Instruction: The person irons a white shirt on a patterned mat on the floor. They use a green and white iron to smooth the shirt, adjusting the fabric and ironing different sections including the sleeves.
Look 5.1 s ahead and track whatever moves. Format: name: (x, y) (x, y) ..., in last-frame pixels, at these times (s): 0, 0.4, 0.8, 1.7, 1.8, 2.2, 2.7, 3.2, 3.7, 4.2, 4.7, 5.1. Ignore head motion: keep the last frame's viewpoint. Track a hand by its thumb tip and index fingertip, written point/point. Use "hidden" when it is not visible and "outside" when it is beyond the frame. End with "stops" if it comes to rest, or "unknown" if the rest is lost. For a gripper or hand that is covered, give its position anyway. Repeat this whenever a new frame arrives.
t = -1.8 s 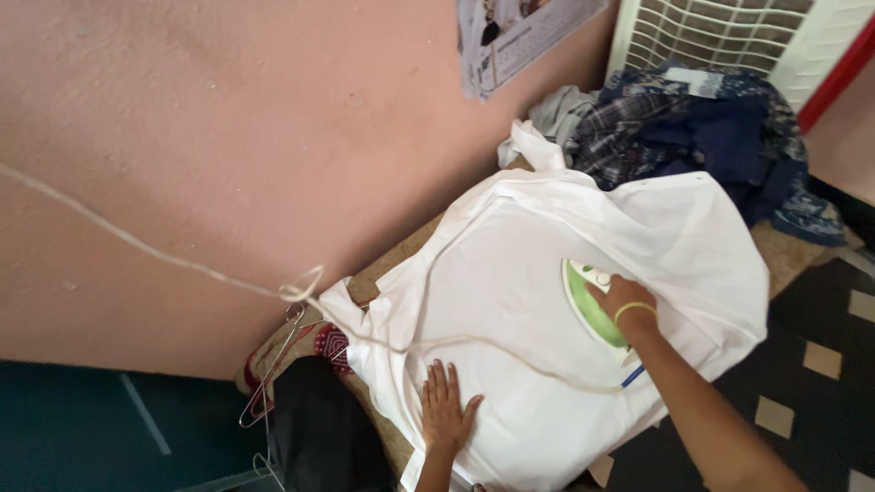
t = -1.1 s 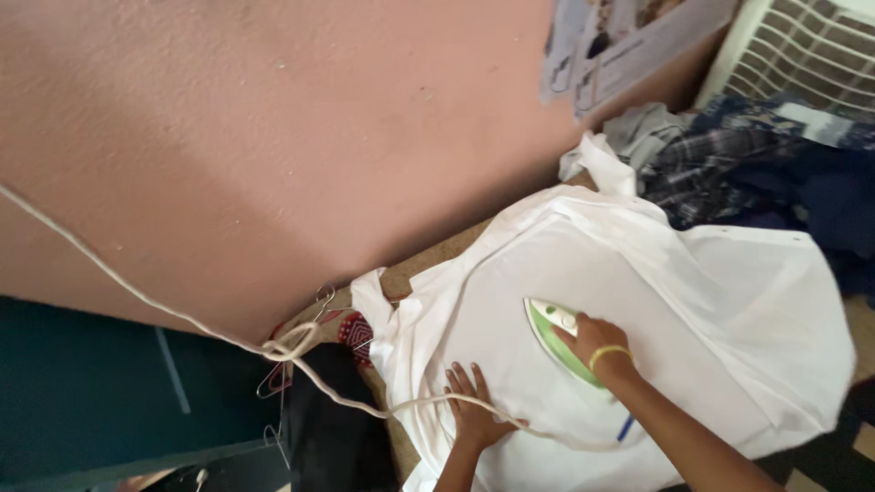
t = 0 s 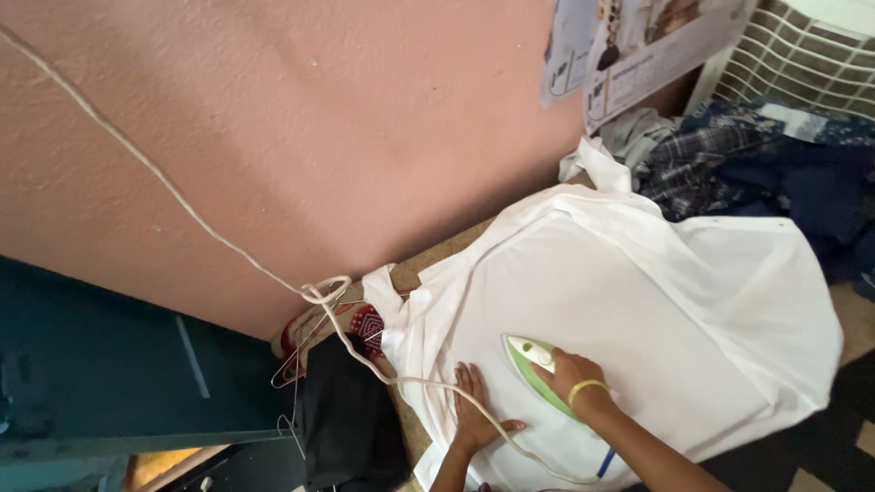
green and white iron: (543, 372) (605, 414) (570, 350) (671, 335) (690, 357) (649, 412) (533, 414) (506, 360) (489, 347) (500, 312) (425, 308) (405, 334)
white shirt: (602, 328) (602, 328) (602, 328) (602, 328) (602, 328) (602, 328) (602, 328) (602, 328) (571, 312) (584, 307) (527, 309) (527, 309)
left hand: (524, 428)/(468, 366) (523, 432)/(470, 367) (524, 407)/(471, 356) (521, 405)/(468, 352) (517, 407)/(469, 353) (516, 436)/(488, 381) (412, 411)/(424, 404) (309, 401)/(303, 393) (418, 324)/(381, 309) (471, 371)/(480, 360) (368, 357)/(385, 359) (364, 380)/(370, 372)
right hand: (534, 365)/(555, 361) (595, 406)/(620, 412) (561, 337)/(586, 342) (666, 313)/(692, 329) (684, 333)/(709, 356) (640, 390)/(663, 420) (526, 402)/(552, 414) (504, 325)/(502, 343) (476, 356)/(473, 351) (467, 358)/(479, 326) (384, 346)/(397, 327) (372, 373)/(378, 358)

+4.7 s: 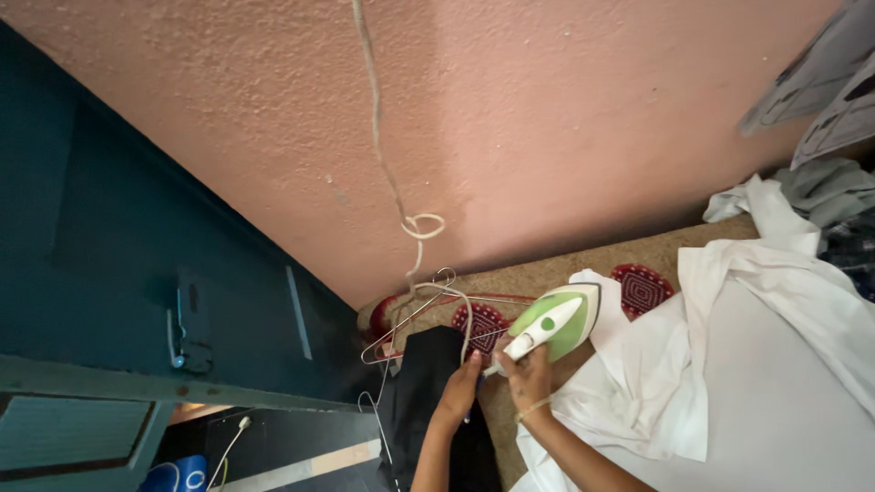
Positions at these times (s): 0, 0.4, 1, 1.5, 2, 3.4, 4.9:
green and white iron: (551, 325) (520, 345) (529, 340) (490, 359) stops
white shirt: (731, 376) (731, 376) (731, 376) (731, 376) (731, 376) outside outside
left hand: (476, 355)/(485, 360) (468, 377)/(468, 369) (415, 387)/(417, 367) (424, 430)/(417, 403) (545, 454)/(540, 423) (659, 386)/(646, 379) (528, 469)/(529, 464)
right hand: (498, 351)/(515, 336) (477, 373)/(485, 360) (479, 368)/(483, 355) (455, 387)/(460, 365) (605, 480)/(609, 469) outside (800, 417)/(796, 406)

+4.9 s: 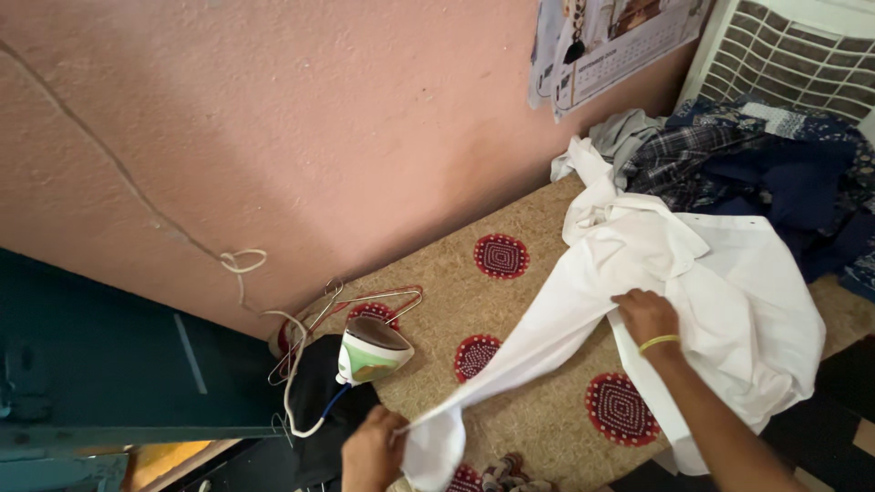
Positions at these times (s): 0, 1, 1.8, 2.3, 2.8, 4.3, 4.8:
white shirt: (670, 294) (668, 317) (673, 301) (669, 300) (676, 304) (682, 294) (672, 299)
left hand: (405, 431)/(405, 425) (427, 436)/(413, 419) (471, 435)/(448, 395) (484, 436)/(446, 395) (490, 358)/(476, 347) (547, 312)/(537, 311) (539, 349)/(520, 326)
right hand: (618, 308)/(613, 300) (619, 351)/(610, 329) (611, 280)/(596, 271) (549, 354)/(562, 318) (647, 361)/(650, 364) (598, 258)/(598, 255) (541, 317)/(542, 298)

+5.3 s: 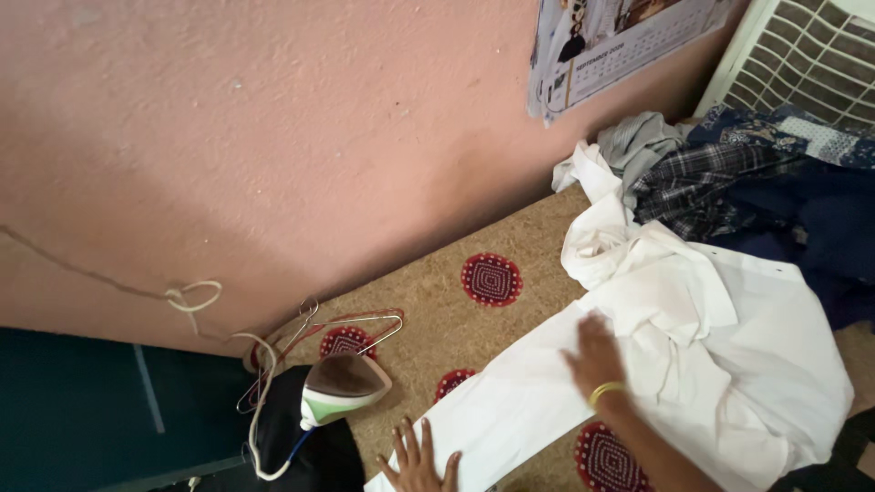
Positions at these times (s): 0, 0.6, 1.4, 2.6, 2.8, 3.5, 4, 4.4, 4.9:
white shirt: (670, 342) (657, 346) (651, 361) (650, 347) (652, 348) (649, 371) (638, 347) (625, 312) (577, 268)
left hand: (457, 452)/(421, 418) outside/(434, 467) outside (472, 485)/(452, 446) (461, 457)/(460, 430) outside outside outside outside/(382, 487)
right hand: (564, 354)/(579, 321) (591, 413)/(604, 392) (599, 390)/(587, 388) (611, 351)/(605, 356) (628, 350)/(621, 354) (636, 315)/(644, 320) (597, 391)/(645, 379) (632, 310)/(664, 264) (573, 278)/(580, 282)

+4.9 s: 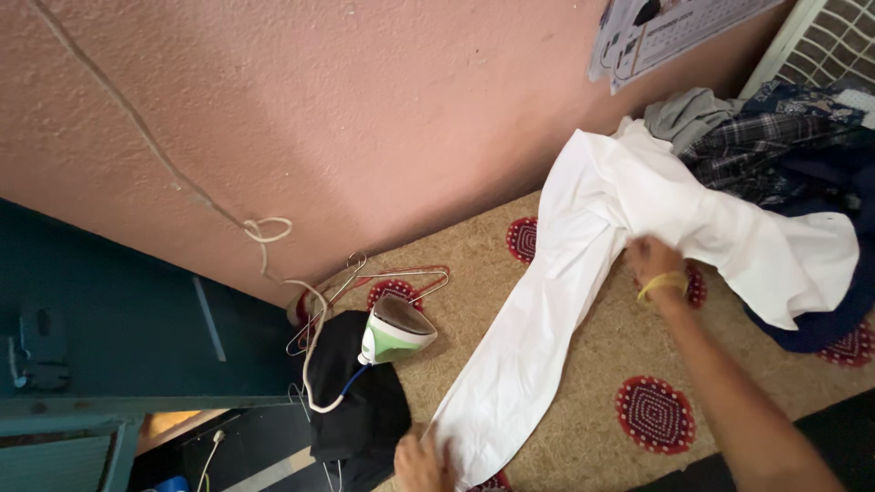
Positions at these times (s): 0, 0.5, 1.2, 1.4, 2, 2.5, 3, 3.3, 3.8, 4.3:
green and white iron: (395, 332) (395, 332) (395, 332) (395, 332) (395, 332) (395, 332) (404, 319) (476, 353) (579, 432) (591, 380)
white shirt: (636, 225) (636, 222) (646, 256) stops
left hand: (450, 442)/(433, 426) (518, 451)/(518, 438) (536, 459)/(525, 427) (534, 462)/(507, 412) (529, 470)/(482, 409) (486, 462)/(458, 431) (484, 465)/(458, 424) (490, 453)/(456, 411) (522, 448)/(500, 398) (536, 468)/(496, 393)
right hand: (630, 237)/(635, 244) (614, 240)/(625, 251) (642, 313)/(644, 305) (574, 320)/(590, 299) (566, 289)/(579, 267) (379, 374)/(399, 350) (377, 339)/(382, 347) (480, 336)/(471, 359) (560, 422)/(582, 422) (574, 363)/(600, 362)

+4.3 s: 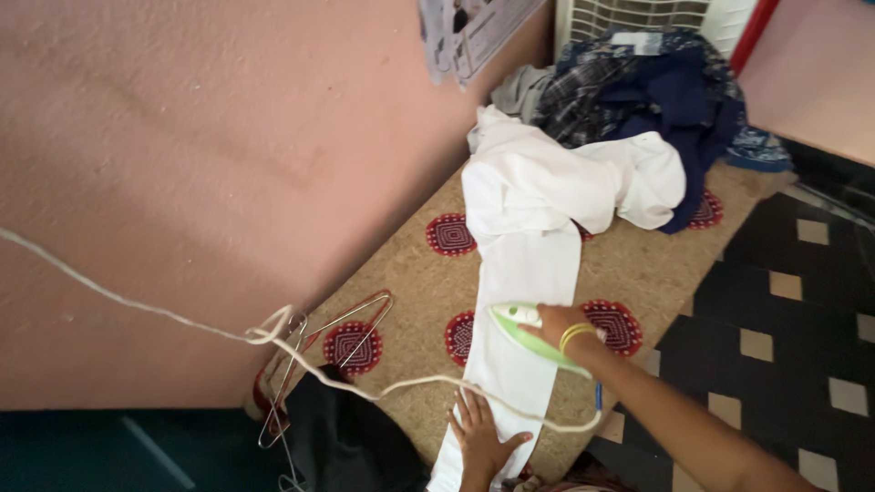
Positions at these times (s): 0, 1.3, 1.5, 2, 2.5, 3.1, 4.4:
green and white iron: (540, 335) (533, 306) (543, 324) (531, 266) (531, 258) (582, 246) (507, 371)
left hand: (534, 437)/(472, 390) (502, 402)/(467, 374) (517, 386)/(487, 356) (533, 387)/(495, 341) (536, 385)/(498, 343) (507, 404)/(455, 380) (454, 419)/(440, 417)
right hand: (521, 328)/(542, 317) (521, 301)/(537, 287) (532, 323)/(550, 306) (525, 263)/(535, 245) (530, 258)/(530, 232) (578, 248)/(586, 225) (493, 382)/(506, 357)

